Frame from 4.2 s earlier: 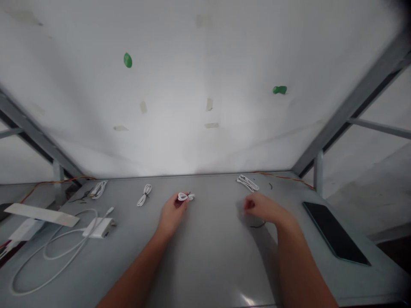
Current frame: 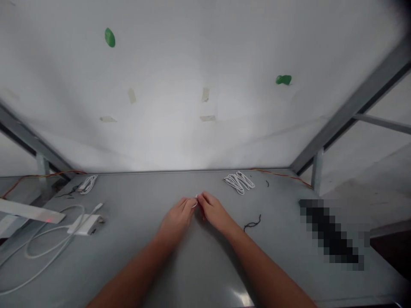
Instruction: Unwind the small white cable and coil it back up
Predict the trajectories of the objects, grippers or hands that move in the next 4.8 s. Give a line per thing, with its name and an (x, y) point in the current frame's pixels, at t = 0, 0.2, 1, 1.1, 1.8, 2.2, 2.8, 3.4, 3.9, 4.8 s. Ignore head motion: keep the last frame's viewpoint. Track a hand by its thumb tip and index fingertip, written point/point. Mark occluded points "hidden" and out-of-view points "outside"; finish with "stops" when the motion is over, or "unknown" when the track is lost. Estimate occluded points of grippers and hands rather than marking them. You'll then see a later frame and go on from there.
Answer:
small white cable: (195, 202) (197, 203) (196, 202) (195, 206) (195, 204) (182, 200) (181, 205) (190, 209) (177, 186) (191, 199)
black twist tie: hidden hidden (199, 204) (198, 203) (203, 205) (241, 219) (252, 225) stops
left hand: (195, 207)/(199, 205) (198, 207)/(198, 205) (200, 209)/(202, 204) (199, 203)/(202, 213) (191, 199)/(196, 201) (180, 195)/(180, 196) (180, 201)/(185, 199) (192, 202)/(191, 205) (110, 186)/(112, 187) (186, 200)/(189, 198)
right hand: (198, 195)/(200, 206) (198, 197)/(202, 206) (199, 199)/(203, 210) (198, 200)/(203, 211) (206, 207)/(206, 214) (252, 224)/(254, 226) (189, 207)/(184, 205) (186, 208)/(190, 205) (252, 173)/(251, 176) (200, 198)/(199, 197)

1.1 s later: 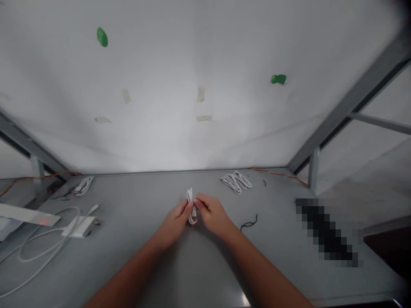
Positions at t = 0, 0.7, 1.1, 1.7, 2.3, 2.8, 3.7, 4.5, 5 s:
small white cable: (191, 206) (191, 204) (178, 201) (175, 206) (185, 209) (172, 187) (185, 199) (181, 195) (179, 201)
black twist tie: (193, 204) (199, 205) (237, 219) (248, 224) stops
left hand: (195, 203)/(198, 213) (188, 199)/(192, 201) (177, 195)/(177, 196) (176, 201)/(182, 199) (188, 202)/(188, 205) (105, 187)/(107, 188) (183, 200)/(185, 199) (183, 202)/(186, 198) (140, 184)/(143, 187)
right hand: (194, 200)/(199, 211) (202, 207)/(203, 214) (249, 223)/(250, 226) (186, 207)/(181, 205) (183, 208)/(187, 205) (248, 172)/(247, 176) (196, 198)/(195, 197) (193, 201)/(194, 199) (216, 186)/(221, 189)

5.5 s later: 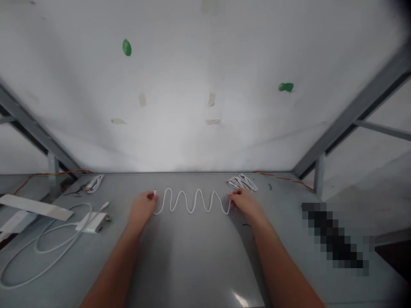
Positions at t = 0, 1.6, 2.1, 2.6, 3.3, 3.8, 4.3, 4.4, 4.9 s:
small white cable: (193, 201) (201, 207) (197, 203) (190, 197) (187, 196) (190, 201) stops
black twist tie: (257, 225) (257, 225) (254, 227) (214, 192) (188, 201) stops
left hand: (157, 194)/(158, 196) (197, 198)/(197, 207) (194, 194)/(193, 204) (186, 190)/(188, 200) (185, 189)/(188, 198) (187, 196)/(190, 202) (187, 210)/(196, 204) (191, 207)/(198, 204) (193, 200)/(194, 203)
right hand: (227, 199)/(229, 199) (211, 194)/(211, 198) (253, 230)/(249, 226) (220, 185)/(223, 181) (190, 206)/(187, 212) (196, 208)/(191, 212) (200, 201)/(193, 205) stops

